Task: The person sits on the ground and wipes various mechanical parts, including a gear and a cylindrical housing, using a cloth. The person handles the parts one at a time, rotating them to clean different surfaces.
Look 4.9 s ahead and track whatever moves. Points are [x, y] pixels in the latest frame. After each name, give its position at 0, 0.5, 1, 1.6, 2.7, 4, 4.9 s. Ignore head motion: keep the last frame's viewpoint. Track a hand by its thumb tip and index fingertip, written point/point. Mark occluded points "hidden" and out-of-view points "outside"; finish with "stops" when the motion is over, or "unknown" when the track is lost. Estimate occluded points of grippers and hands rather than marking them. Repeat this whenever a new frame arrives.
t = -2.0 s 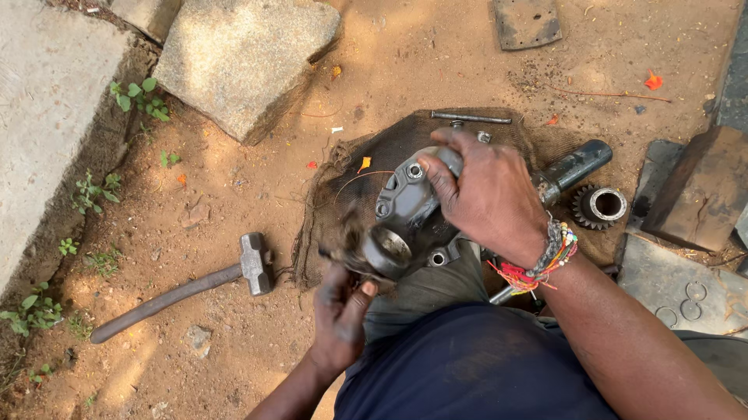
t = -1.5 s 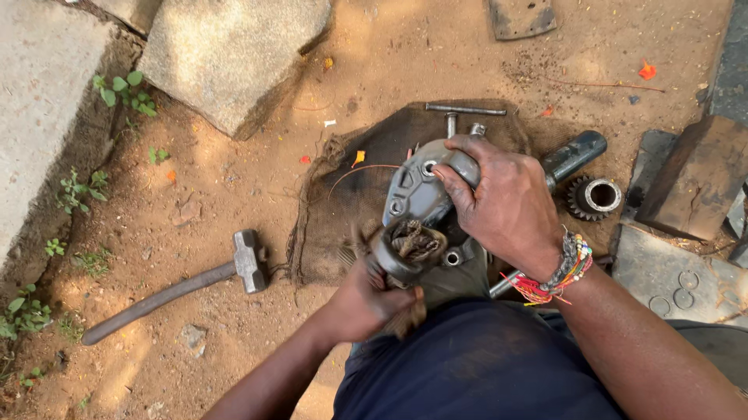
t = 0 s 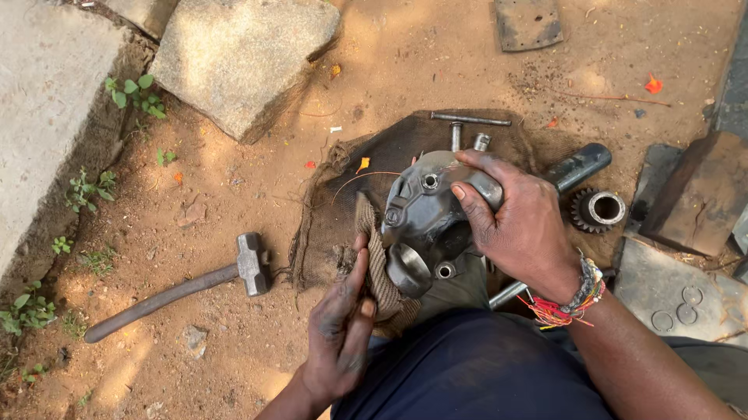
dark metal flange yoke with bolt holes: [430, 222] [449, 235] [455, 234] [440, 223] [445, 216] [444, 208] [444, 218]
brown ribbed cloth rag: [380, 274] [401, 312] [410, 312] [379, 320] [400, 318] [329, 264] [377, 272]
left hand: [373, 306]/[364, 250] [392, 284]/[386, 252] [400, 270]/[401, 270] [395, 286]/[411, 289] [397, 268]/[390, 256] [323, 255]/[318, 233] [390, 219]/[387, 227]
right hand: [456, 191]/[462, 153] [484, 224]/[468, 195] [491, 215]/[476, 191] [470, 200]/[457, 175] [462, 208]/[457, 176] [491, 213]/[493, 184] [479, 206]/[478, 184]

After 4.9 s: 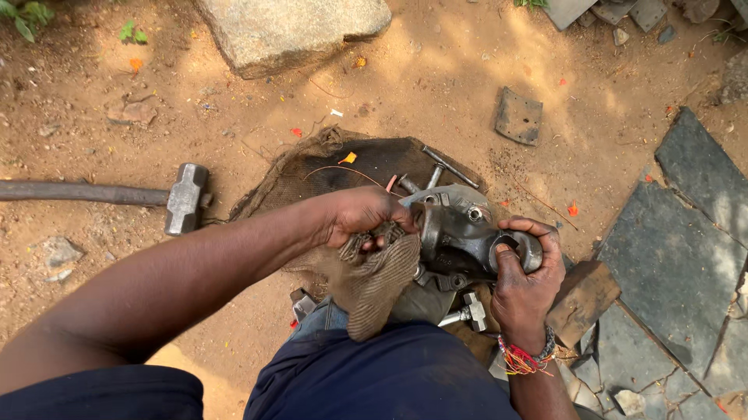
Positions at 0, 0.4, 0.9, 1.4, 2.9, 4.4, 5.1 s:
dark metal flange yoke with bolt holes: [465, 245] [451, 237] [461, 238] [460, 244] [450, 230] [491, 244] [480, 244]
brown ribbed cloth rag: [376, 274] [332, 209] [408, 231] [375, 294] outside [516, 279] [498, 270]
left hand: [409, 228]/[403, 234] [344, 182]/[330, 170] [398, 250]/[410, 225] [406, 278]/[415, 271] [392, 91]/[376, 76] [477, 196]/[471, 163] [466, 214]/[457, 175]
right hand: [500, 245]/[511, 226] [496, 243]/[503, 224] [501, 250]/[513, 230] [502, 254]/[508, 233] [489, 241]/[499, 226] [489, 318]/[496, 310] [468, 325]/[467, 325]

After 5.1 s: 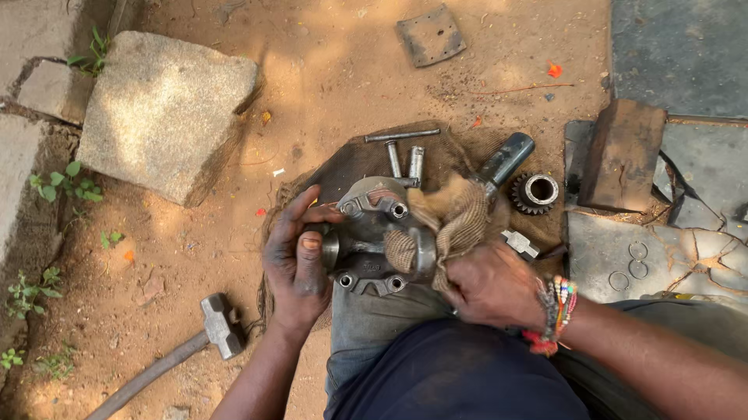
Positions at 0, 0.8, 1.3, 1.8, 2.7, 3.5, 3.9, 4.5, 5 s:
dark metal flange yoke with bolt holes: [368, 243] [374, 236] [371, 241] [380, 241] [374, 230] [367, 225] [363, 233] [367, 230] [372, 232]
brown ribbed cloth rag: [450, 222] [470, 255] [411, 216] [437, 276] [436, 251] [439, 311] [543, 230] [459, 256] [467, 236]
left hand: [319, 237]/[314, 190] [318, 236]/[305, 187] [312, 233]/[304, 183] [318, 232]/[303, 182] [295, 226]/[312, 181] [310, 235]/[317, 182] stops
right hand: [447, 292]/[449, 291] [491, 260]/[479, 257] [439, 269]/[424, 243] [435, 278]/[423, 266] [429, 286]/[419, 269] [442, 280]/[421, 266] [569, 256]/[553, 232] [455, 294]/[448, 281] [456, 280]/[444, 275]

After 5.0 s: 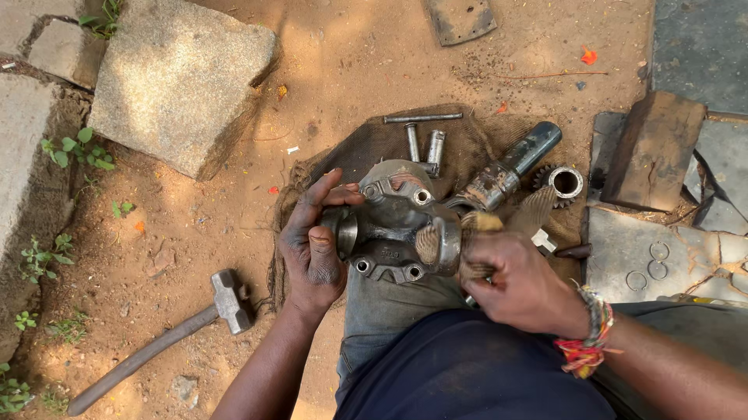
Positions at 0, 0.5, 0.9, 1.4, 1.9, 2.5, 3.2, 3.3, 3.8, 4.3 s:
dark metal flange yoke with bolt holes: [389, 233] [396, 233] [423, 218] [582, 173] [663, 150] [711, 145] stops
brown ribbed cloth rag: [485, 233] [517, 265] [474, 245] [636, 169] [641, 195] [650, 173] [541, 150] [537, 135] [573, 195] [572, 190]
left hand: [325, 236]/[336, 171] [337, 229]/[285, 186] [343, 216]/[309, 182] [496, 158]/[481, 146] [581, 130]/[559, 123] [536, 63]/[588, 93] [514, 87]/[532, 101] [506, 84]/[524, 88] [598, 173]/[590, 84] [590, 193]/[590, 157]
right hand: [470, 278]/[458, 272] [528, 270]/[519, 246] [447, 264]/[449, 245] [598, 178]/[603, 169] [676, 185]/[696, 190] [683, 159]/[660, 166] [552, 143]/[530, 143] [558, 160]/[552, 131] [594, 230]/[648, 160] [609, 130]/[592, 118]

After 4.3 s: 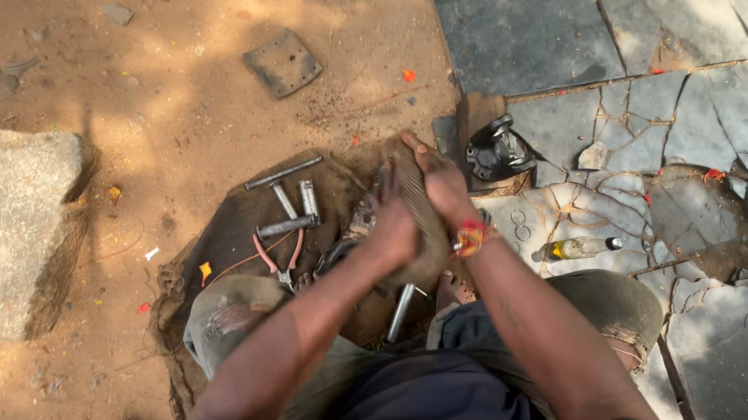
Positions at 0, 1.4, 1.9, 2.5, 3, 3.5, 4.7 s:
brown ribbed cloth rag: [415, 210] [398, 252] [373, 267] [456, 149] [437, 190] [468, 204] [431, 203]
cylindrical slip yoke shaft: [360, 222] [360, 222] [372, 189] [429, 125] [412, 158] [420, 165] [474, 148]
left hand: [430, 208]/[417, 175] [332, 221]/[299, 209] [327, 259]/[301, 250] [336, 108]/[340, 124] [369, 157]/[345, 134] [366, 143]/[354, 136] [361, 163]/[363, 148]
right hand: [416, 153]/[402, 143] [393, 258]/[396, 262] [354, 284]/[357, 295] [467, 129]/[454, 128] [452, 148]/[437, 152] [469, 185]/[470, 193] [427, 201]/[430, 208]

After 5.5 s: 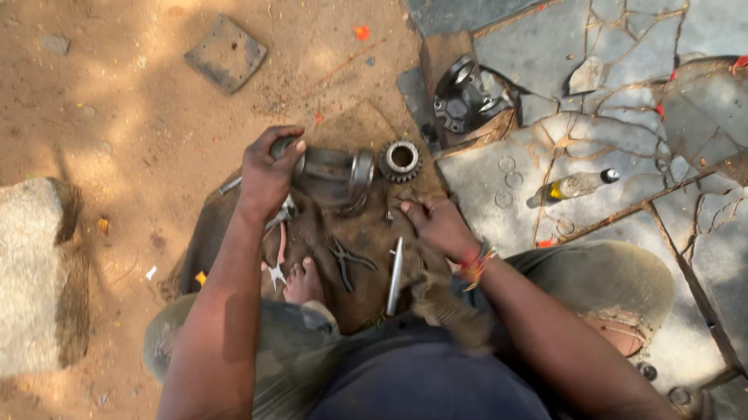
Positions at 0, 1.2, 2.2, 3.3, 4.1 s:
brown ribbed cloth rag: [444, 297] [387, 250] [330, 192] [273, 179] [275, 179]
cylindrical slip yoke shaft: [330, 177] [333, 188] [337, 217] [334, 191] [335, 185]
left hand: [302, 146]/[301, 134] [304, 156]/[306, 147] [328, 204]/[293, 155] [283, 188]/[276, 173] [281, 182]/[272, 186]
right hand: [405, 210]/[401, 210] [377, 198]/[372, 189] [349, 187]/[345, 186] [369, 185]/[355, 171] [368, 180]/[360, 167]

